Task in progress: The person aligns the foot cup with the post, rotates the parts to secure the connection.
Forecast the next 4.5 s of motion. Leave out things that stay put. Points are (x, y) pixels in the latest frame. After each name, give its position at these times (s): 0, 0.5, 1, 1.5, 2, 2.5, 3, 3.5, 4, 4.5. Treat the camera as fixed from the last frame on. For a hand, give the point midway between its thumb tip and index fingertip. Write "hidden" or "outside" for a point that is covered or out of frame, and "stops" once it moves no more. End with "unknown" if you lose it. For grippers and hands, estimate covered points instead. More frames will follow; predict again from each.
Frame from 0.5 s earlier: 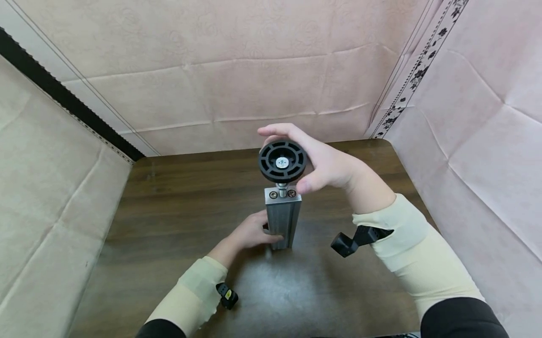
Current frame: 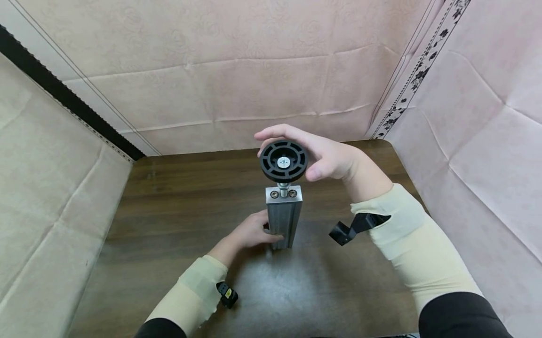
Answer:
right hand: (277, 154) (278, 160) (281, 162) (280, 163) (280, 164) (280, 164) (279, 164) (278, 159) stops

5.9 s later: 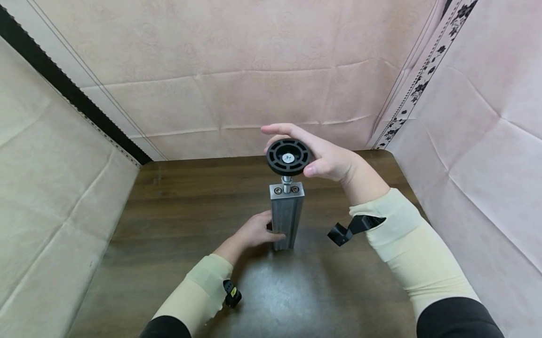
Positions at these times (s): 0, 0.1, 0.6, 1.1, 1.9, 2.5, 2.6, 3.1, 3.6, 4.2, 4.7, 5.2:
right hand: (280, 149) (279, 151) (281, 158) (281, 160) (281, 162) (279, 159) (279, 159) (277, 157) (281, 157) (294, 134) (277, 145) (280, 157)

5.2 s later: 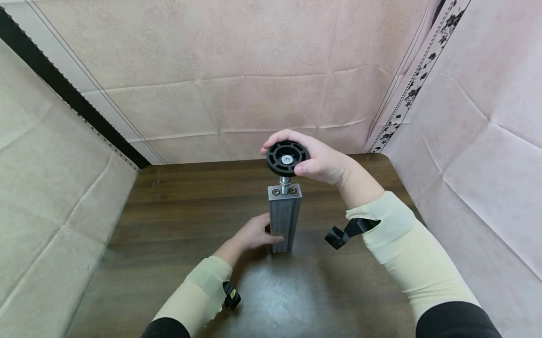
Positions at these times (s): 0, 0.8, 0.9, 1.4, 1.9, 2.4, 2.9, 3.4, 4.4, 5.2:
right hand: (279, 157) (277, 157) (278, 157) (275, 153) (276, 153) (278, 153) (276, 151) (296, 117) (272, 147) (276, 158)

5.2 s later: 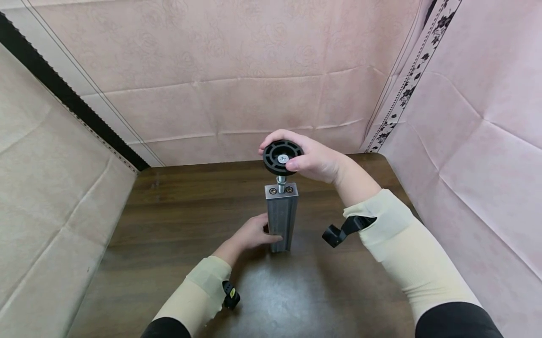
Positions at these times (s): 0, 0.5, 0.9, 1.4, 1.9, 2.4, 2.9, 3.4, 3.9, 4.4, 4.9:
right hand: (272, 156) (272, 154) (273, 154) (275, 152) (274, 152) (274, 150) (285, 133) (271, 145) (271, 156) stops

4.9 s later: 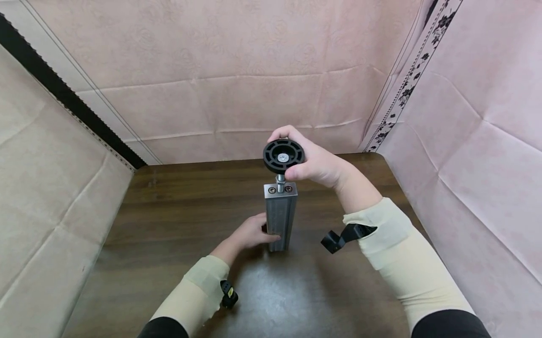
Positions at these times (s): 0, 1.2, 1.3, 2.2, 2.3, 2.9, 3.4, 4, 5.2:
right hand: (275, 157) (271, 154) (270, 154) (271, 153) (271, 153) (272, 153) (277, 152) (284, 132) (276, 155)

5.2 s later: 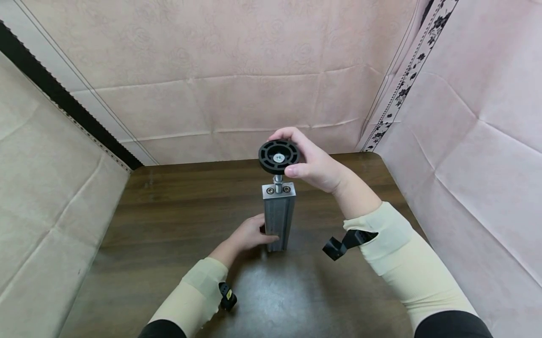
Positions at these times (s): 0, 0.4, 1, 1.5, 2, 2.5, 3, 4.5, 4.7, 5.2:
black round foot cup with threaded stem: (279, 158) (280, 158) (280, 158) (280, 159) (277, 158) (265, 158) (274, 174) (320, 180) (317, 173) (306, 165)
aluminium profile post: (278, 217) (278, 217) (278, 217) (277, 217) (276, 217) (269, 218) (260, 213) (268, 202) stops
left hand: (277, 229) (277, 229) (278, 229) (277, 230) (277, 229) (270, 231) (259, 226) (250, 211) (249, 210) (256, 215)
right hand: (275, 154) (276, 155) (277, 156) (277, 155) (281, 150) (303, 151) (299, 175) (276, 197) (276, 195) (274, 190)

